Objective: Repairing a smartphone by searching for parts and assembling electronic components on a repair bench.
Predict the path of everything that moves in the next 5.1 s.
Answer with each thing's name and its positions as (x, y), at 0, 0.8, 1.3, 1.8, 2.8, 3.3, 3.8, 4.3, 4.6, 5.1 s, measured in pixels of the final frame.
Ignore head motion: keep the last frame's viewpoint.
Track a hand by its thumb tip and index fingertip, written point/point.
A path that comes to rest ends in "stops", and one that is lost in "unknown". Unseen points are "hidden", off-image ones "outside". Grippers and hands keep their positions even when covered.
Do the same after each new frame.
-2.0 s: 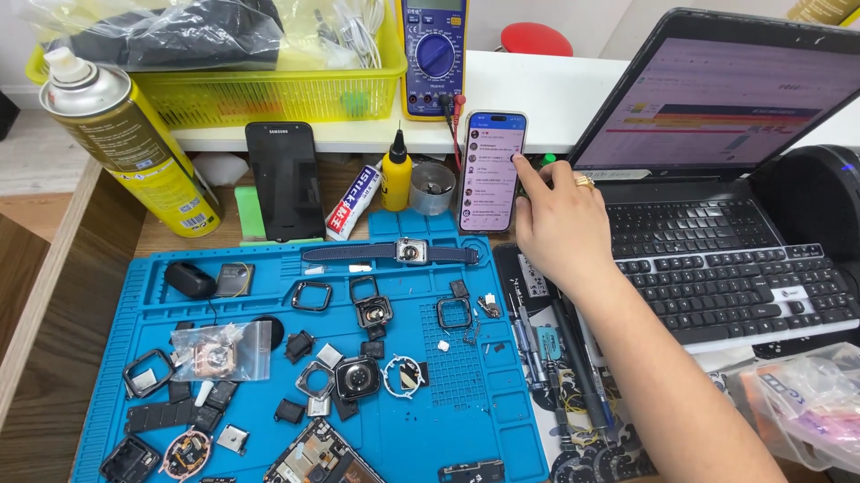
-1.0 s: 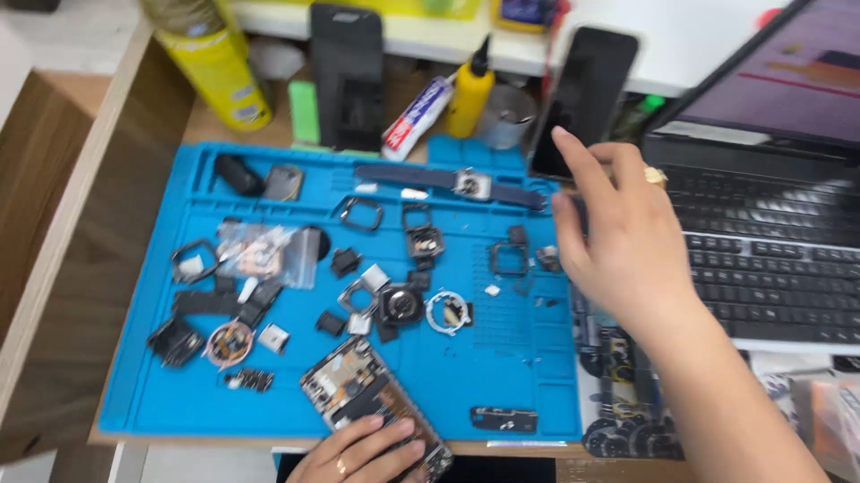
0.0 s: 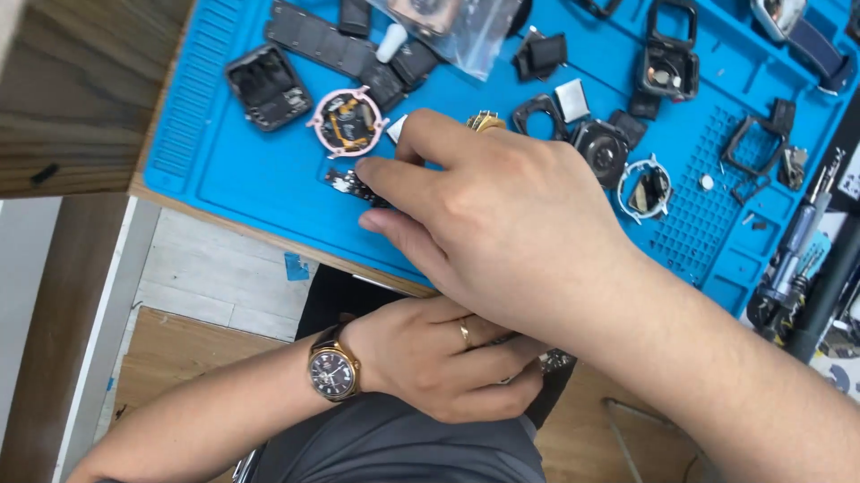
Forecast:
opened smartphone with exposed battery: (509, 284) (504, 276) (498, 275) (498, 275) (491, 277) (489, 278) (525, 310) (520, 299) (524, 296) (526, 293)
black phone speaker module: hidden (637, 333) (647, 421) outside (576, 395) (530, 367) (578, 420) (576, 407) (582, 403) (589, 399)
left hand: (525, 388)/(532, 371) (552, 385)/(557, 365) (538, 470)/(547, 405) outside (489, 414)/(490, 380) (502, 393)/(511, 388) (527, 456)/(542, 440) (536, 448)/(556, 449) (558, 450)/(568, 444) (547, 458)/(581, 434)
right hand: (379, 214)/(382, 173) (633, 370)/(660, 326) (654, 440)/(656, 428) outside/(591, 468) (600, 395)/(593, 364) (556, 377)/(548, 347) (612, 421)/(615, 378) (611, 421)/(605, 366) (634, 425)/(615, 371) (632, 404)/(634, 366)

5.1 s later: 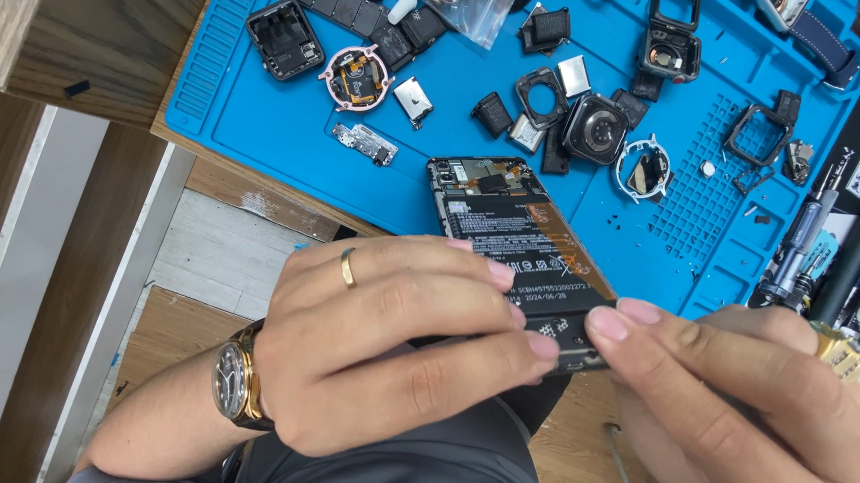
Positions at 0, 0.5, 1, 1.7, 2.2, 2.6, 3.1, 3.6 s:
black phone speaker module: (560, 335) (571, 338) (581, 328) (574, 333) (572, 322) (563, 317) (564, 317) (729, 433)
left hand: (506, 364)/(544, 354) (549, 373)/(550, 367) (566, 346)/(566, 340) (550, 333)/(563, 336) (547, 340)/(553, 338) (540, 335)/(556, 335) (535, 338)/(560, 334) (552, 330)/(557, 334)
right hand: (613, 370)/(613, 322) (595, 352)/(606, 334) (589, 350)/(579, 336) (596, 339)/(589, 324) (603, 351)/(587, 332) (590, 352)/(585, 332) (608, 386)/(592, 335) (734, 450)/(739, 437)

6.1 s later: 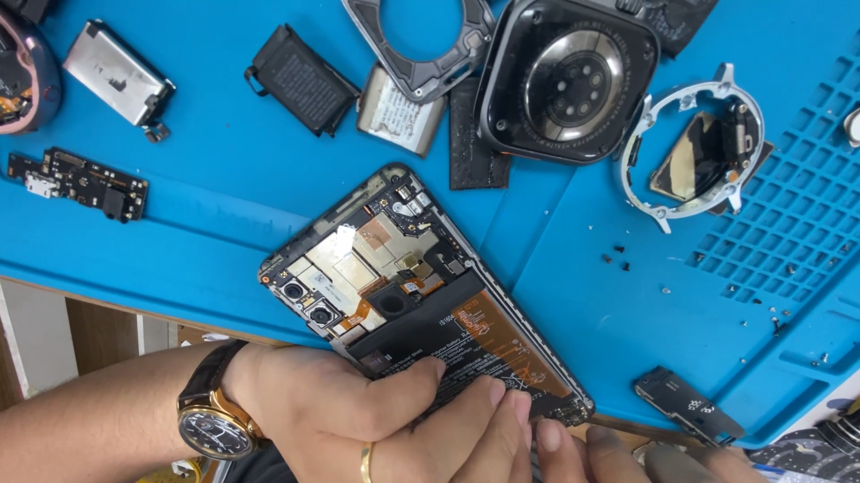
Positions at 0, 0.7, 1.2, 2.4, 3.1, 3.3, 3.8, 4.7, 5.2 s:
opened smartphone with exposed battery: (427, 326) (422, 326) (422, 325) (423, 330) outside hidden hidden (387, 376) (384, 359)
black phone speaker module: (688, 407) (688, 407) (688, 407) (688, 407) (723, 448) outside (785, 470) (741, 455) outside
left hand: (515, 449)/(521, 413) (511, 457)/(525, 429) (499, 456)/(529, 436) outside outside unknown
right hand: (715, 442)/(740, 388) (560, 444)/(590, 426) (573, 462)/(586, 407) (681, 418)/(746, 391) (752, 473)/(798, 452) outside/(855, 482) outside/(849, 454) (775, 469)/(811, 436) outside/(536, 457)

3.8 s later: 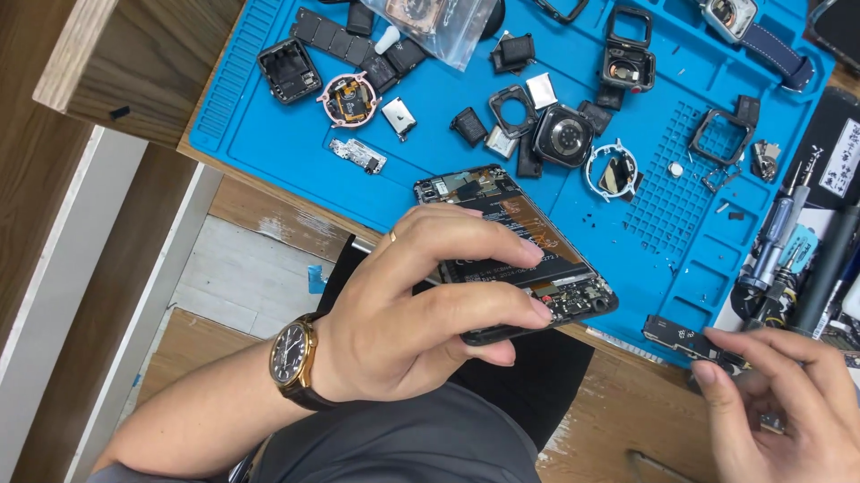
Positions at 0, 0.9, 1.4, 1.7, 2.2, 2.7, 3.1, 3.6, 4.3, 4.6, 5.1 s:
opened smartphone with exposed battery: (508, 244) (487, 266) (483, 263) (482, 261) (481, 263) (498, 234) (481, 219) (481, 255) (517, 261) (502, 262) (502, 257)
black phone speaker module: (689, 342) (670, 345) (534, 367) (515, 347) (519, 343) (549, 305) (522, 280) (517, 337) (576, 331) (579, 303) (589, 283)
black precision screwdriver: (779, 295) (779, 295) (779, 295) (779, 295) (779, 295) (779, 295) (779, 295) (779, 295) (779, 295) (779, 295) (726, 307)
left hand: (517, 346)/(540, 308) (521, 361)/(523, 356) (494, 372)/(499, 358) (488, 370)/(496, 359) (480, 354)/(495, 359) (497, 318)/(537, 304) (497, 304)/(504, 282) (492, 362)/(486, 359) (536, 353)/(586, 344) (550, 343)/(587, 314) (568, 343)/(586, 305)
right hand: (703, 356)/(717, 332) (690, 357)/(702, 333) (560, 379)/(559, 347) (550, 367)/(544, 342) (547, 363)/(546, 345) (587, 374)/(585, 308) (536, 319)/(547, 267) (574, 342)/(573, 322) (625, 347)/(623, 327) (762, 359)/(782, 345) (799, 399)/(765, 412)

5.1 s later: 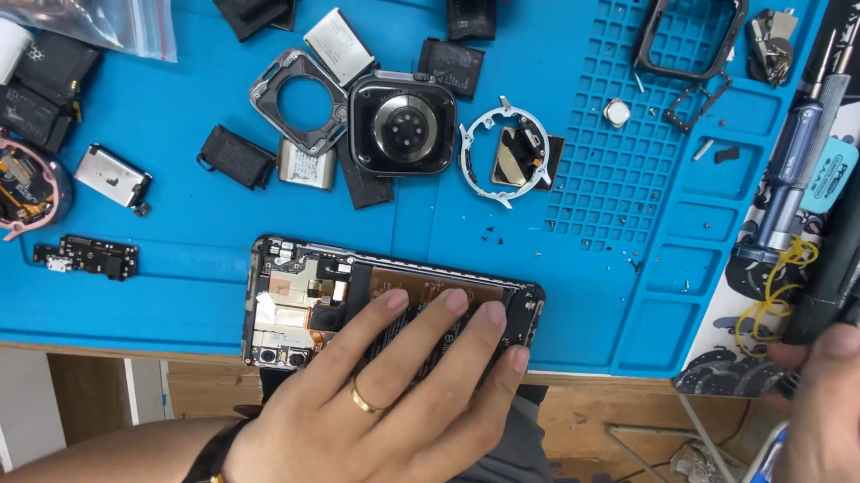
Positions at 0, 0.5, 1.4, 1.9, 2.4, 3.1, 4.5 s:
opened smartphone with exposed battery: (394, 311) (379, 309) (382, 310) (385, 315) (381, 320) (357, 322) (374, 352)
black phone speaker module: (521, 322) (507, 320) (517, 315) (523, 317) (517, 320) (482, 337) (497, 375)
black precision screwdriver: (719, 346) (659, 409) (676, 367) (669, 390) (633, 400) (576, 362) outside
left hand: (506, 418)/(520, 362) (486, 439)/(499, 354) (509, 392)/(504, 353) (511, 385)/(514, 352) (507, 391)/(511, 355) (483, 441)/(485, 367) (436, 374)/(488, 372)
right hand: (835, 335)/(789, 346) (625, 400)/(660, 378) (711, 417)/(708, 377) (644, 358)/(565, 357) (629, 424)/(574, 375) (567, 397)/(647, 401) (628, 451)/(611, 468)

